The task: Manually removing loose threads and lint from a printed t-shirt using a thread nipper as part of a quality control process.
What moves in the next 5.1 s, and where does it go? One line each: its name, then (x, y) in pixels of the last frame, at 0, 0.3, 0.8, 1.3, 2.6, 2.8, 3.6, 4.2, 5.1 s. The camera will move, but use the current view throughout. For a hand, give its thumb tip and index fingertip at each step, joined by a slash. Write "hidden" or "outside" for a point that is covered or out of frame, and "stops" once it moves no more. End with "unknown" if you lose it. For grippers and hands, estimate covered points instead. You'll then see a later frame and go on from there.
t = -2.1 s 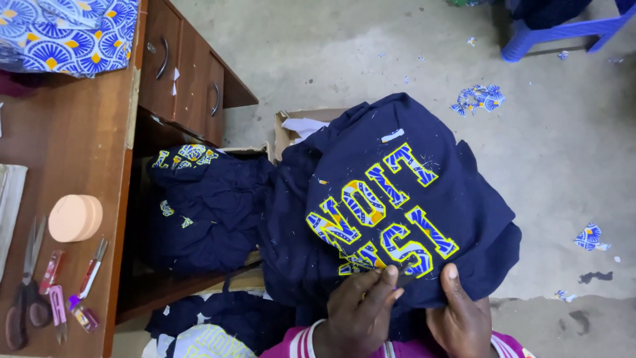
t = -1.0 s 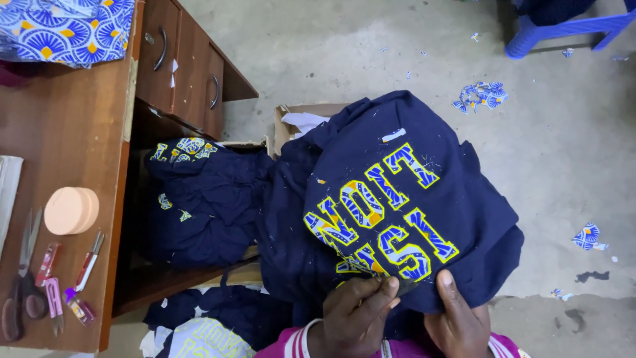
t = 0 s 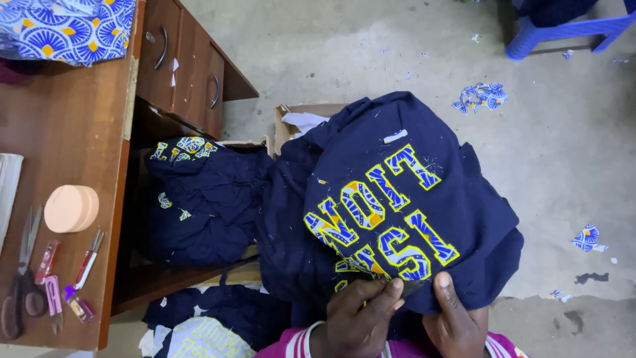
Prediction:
navy t-shirt with yellow-outlined lettering: (397, 199) (398, 198) (399, 199) (400, 202) (410, 217) (419, 232) (411, 201) (390, 231) (393, 234)
purple thread nipper with black blades: (402, 290) (404, 287) (387, 276) (391, 278) (331, 246) (323, 242) (297, 232) (302, 256) (311, 296)
left hand: (399, 295)/(397, 284) (404, 294)/(400, 279) (386, 288)/(380, 270) (387, 285)/(384, 273) (371, 304)/(372, 283) (346, 251)/(329, 213) (307, 223)/(335, 208) (281, 287)/(284, 265) (322, 315)/(291, 256)
right hand: (432, 284)/(453, 259) (430, 291)/(445, 275) (439, 281)/(451, 255) (437, 284)/(452, 257) (441, 299)/(427, 259) (436, 320)/(423, 274) (417, 171)/(411, 150) (390, 274)/(403, 238) (410, 242)/(400, 225)

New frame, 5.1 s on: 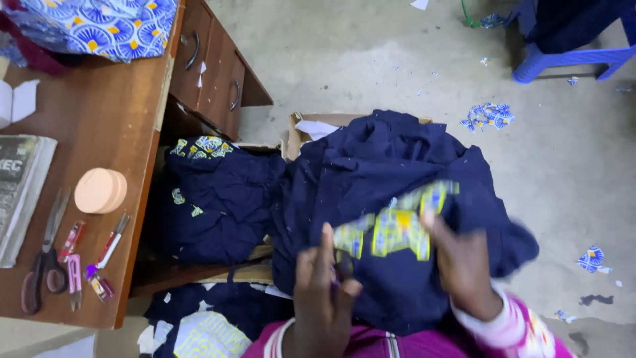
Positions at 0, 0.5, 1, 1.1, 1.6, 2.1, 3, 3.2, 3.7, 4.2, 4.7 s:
navy t-shirt with yellow-outlined lettering: (417, 219) (400, 195) (407, 213) (405, 211) (394, 206) (394, 205) (437, 121) (454, 137) (428, 191) (429, 191) (421, 189)
purple thread nipper with black blades: (342, 268) (368, 255) (363, 256) (357, 267) (359, 288) (360, 288) (309, 285) (309, 287) (371, 271) (373, 268) (374, 263)
left hand: (354, 285)/(323, 233) (371, 266)/(362, 234) (369, 257)/(356, 232) (368, 272)/(351, 247) (367, 294)/(350, 272) (374, 293)/(353, 272) (326, 282)/(303, 262) (327, 285)/(305, 262) (375, 279)/(365, 256) (376, 275)/(365, 255) (374, 271)/(367, 252)
right hand: (434, 227)/(425, 210) (408, 269)/(412, 240) (389, 289)/(407, 259) (390, 285)/(409, 257) (377, 285)/(373, 270) (379, 285)/(375, 267) (473, 152)/(455, 136) (414, 219)/(397, 198) (410, 271)/(419, 251) (413, 305)/(434, 277) (407, 268)/(417, 238)

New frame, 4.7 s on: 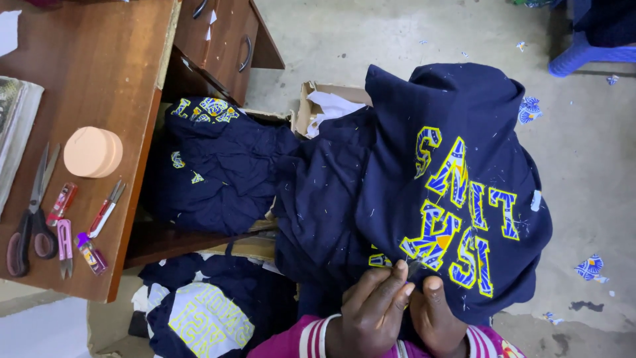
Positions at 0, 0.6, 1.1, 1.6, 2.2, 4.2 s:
right hand: (435, 279)/(450, 246) (432, 280)/(446, 249) (433, 277)/(429, 247) (430, 280)/(437, 251) (434, 279)/(418, 244) (420, 343)/(425, 307)

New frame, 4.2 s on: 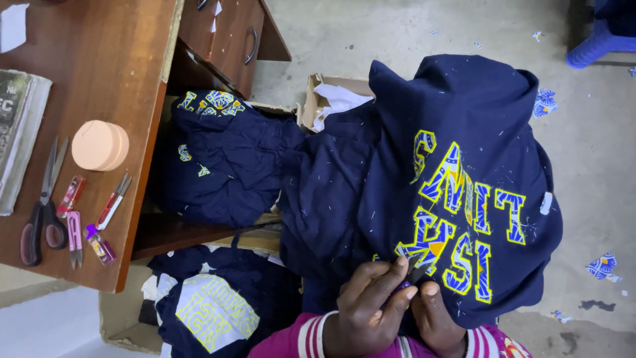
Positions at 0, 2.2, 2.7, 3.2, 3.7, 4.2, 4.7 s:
left hand: (409, 287)/(402, 262) (399, 283)/(391, 267) stops
right hand: (418, 341)/(424, 306) (430, 309)/(421, 263) unknown

